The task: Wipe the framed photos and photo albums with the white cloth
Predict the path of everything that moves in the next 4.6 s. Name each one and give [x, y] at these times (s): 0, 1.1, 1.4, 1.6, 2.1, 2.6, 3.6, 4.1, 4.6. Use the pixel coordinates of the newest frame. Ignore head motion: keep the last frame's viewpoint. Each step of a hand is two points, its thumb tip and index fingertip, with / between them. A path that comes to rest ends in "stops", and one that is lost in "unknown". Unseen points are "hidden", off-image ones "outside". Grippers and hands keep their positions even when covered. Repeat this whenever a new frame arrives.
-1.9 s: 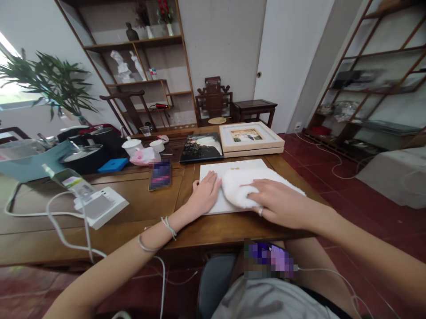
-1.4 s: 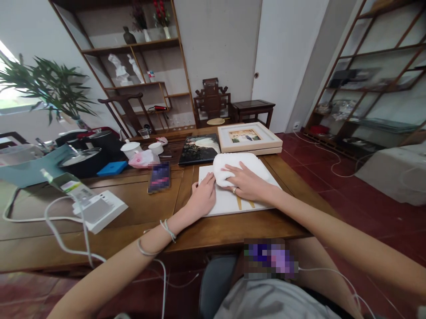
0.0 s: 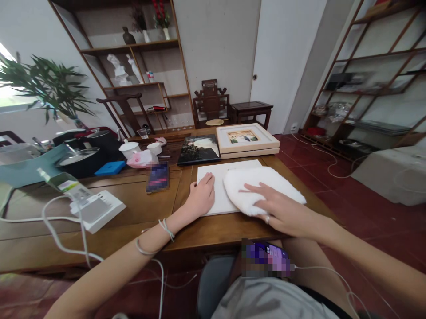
white fluffy cloth: [261, 188] [271, 181] [270, 176] [264, 165] [270, 178] [264, 172] [268, 178] [259, 165] [271, 182]
right hand: [261, 211]/[250, 213] [258, 210]/[263, 209] [257, 198]/[264, 197] [254, 176]/[251, 177] [268, 199]/[261, 200] [261, 188]/[252, 188] [261, 195]/[251, 194] [248, 177]/[245, 178] [258, 197]/[254, 200]

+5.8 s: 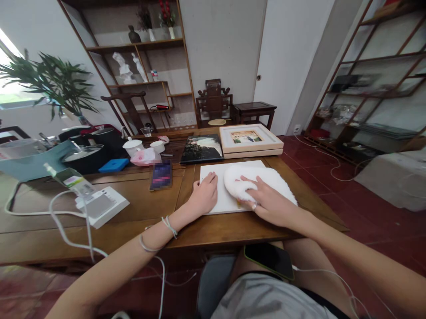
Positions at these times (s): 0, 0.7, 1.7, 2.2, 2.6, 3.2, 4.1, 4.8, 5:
white fluffy cloth: [258, 184] [257, 197] [241, 199] [244, 172] [248, 184] [230, 166] [269, 174] [257, 165] [252, 170]
left hand: [215, 186]/[220, 179] [215, 186]/[220, 179] [213, 171]/[219, 174] [218, 182]/[222, 180] [217, 185]/[221, 183] [222, 188]/[226, 182] stops
right hand: [245, 201]/[239, 200] [243, 225]/[237, 222] [239, 231]/[233, 232] [233, 184]/[232, 186] [237, 201]/[233, 200] [223, 174]/[221, 175] [256, 194]/[256, 194] [238, 172]/[237, 175] [236, 184]/[233, 183]

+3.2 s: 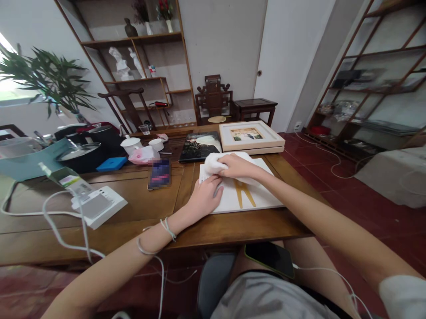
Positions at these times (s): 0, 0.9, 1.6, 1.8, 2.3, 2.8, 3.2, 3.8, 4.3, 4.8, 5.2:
white fluffy cloth: [230, 164] [270, 173] [257, 164] [253, 168] [259, 183] [247, 167] [250, 192] [268, 162] [282, 188] [264, 163] [267, 167]
left hand: [222, 187]/[225, 181] [221, 187]/[221, 179] [222, 187]/[222, 179] [222, 187]/[222, 178] [221, 187]/[222, 178] [219, 179]/[216, 166] [217, 175]/[212, 162] [220, 186]/[220, 177] stops
right hand: [223, 173]/[221, 174] [257, 193]/[257, 193] [239, 171]/[238, 173] [237, 182]/[233, 182] [244, 203]/[238, 200] [231, 180]/[228, 178] [245, 218]/[237, 219] [251, 175]/[249, 173] [267, 212]/[266, 213] [245, 178]/[243, 173] [250, 184]/[248, 180]

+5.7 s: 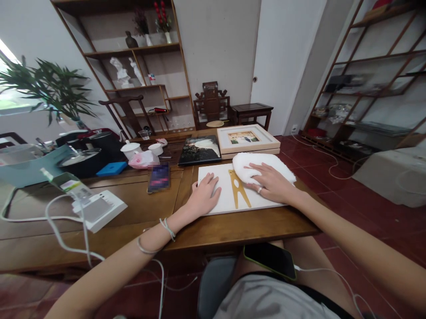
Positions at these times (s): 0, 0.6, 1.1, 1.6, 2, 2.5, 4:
white fluffy cloth: [262, 169] [273, 184] [259, 161] [278, 190] [252, 169] [262, 196] [239, 177]
left hand: [219, 189]/[218, 180] [219, 188]/[219, 180] [219, 188]/[219, 179] [219, 188]/[220, 179] [219, 188]/[220, 179] [216, 186]/[219, 179] [210, 175]/[214, 170]
right hand: [247, 185]/[248, 183] [261, 206]/[261, 207] [247, 177]/[246, 177] [261, 211]/[258, 211] [234, 183]/[232, 180] [246, 224]/[244, 221] [218, 199]/[221, 194]

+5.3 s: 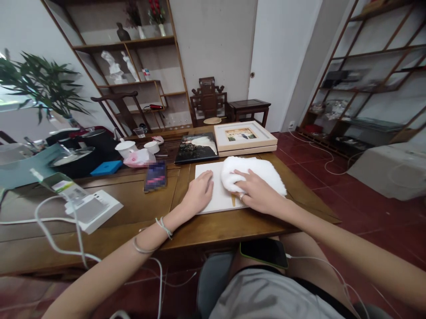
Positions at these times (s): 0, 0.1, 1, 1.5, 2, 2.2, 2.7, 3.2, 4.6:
white fluffy cloth: [253, 176] [245, 175] [232, 165] [217, 162] [254, 159] [263, 170] [261, 171] [261, 170] [248, 182]
right hand: [243, 193]/[232, 193] [234, 193]/[225, 190] [224, 177]/[219, 178] [212, 168]/[208, 171] [252, 172]/[246, 174] [262, 191]/[254, 191] [251, 189]/[250, 189] [248, 188]/[248, 189] [239, 205]/[233, 205]

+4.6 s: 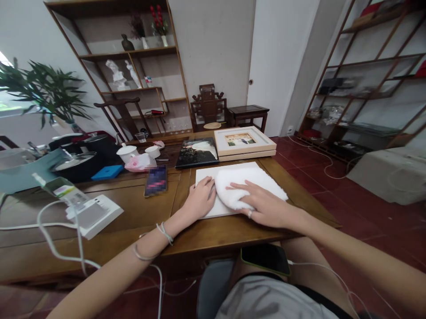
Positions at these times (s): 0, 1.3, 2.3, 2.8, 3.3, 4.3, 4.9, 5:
white fluffy cloth: [248, 187] [242, 171] [279, 185] [276, 184] [273, 181] [272, 180] [269, 186] [269, 186]
white wedding photo panel with gold stand: [238, 189] [238, 189] [237, 190] [236, 191] [228, 192] [203, 197] [193, 222] [192, 220]
left hand: [215, 189]/[217, 183] [211, 184]/[215, 179] [199, 169]/[196, 165] [194, 164]/[195, 165] unknown
right hand: [240, 210]/[234, 210] [224, 184]/[221, 183] [259, 215]/[263, 206] [262, 211]/[266, 206] [272, 200]/[283, 212] [269, 196]/[270, 199] [210, 164]/[207, 157] [203, 165]/[201, 155]

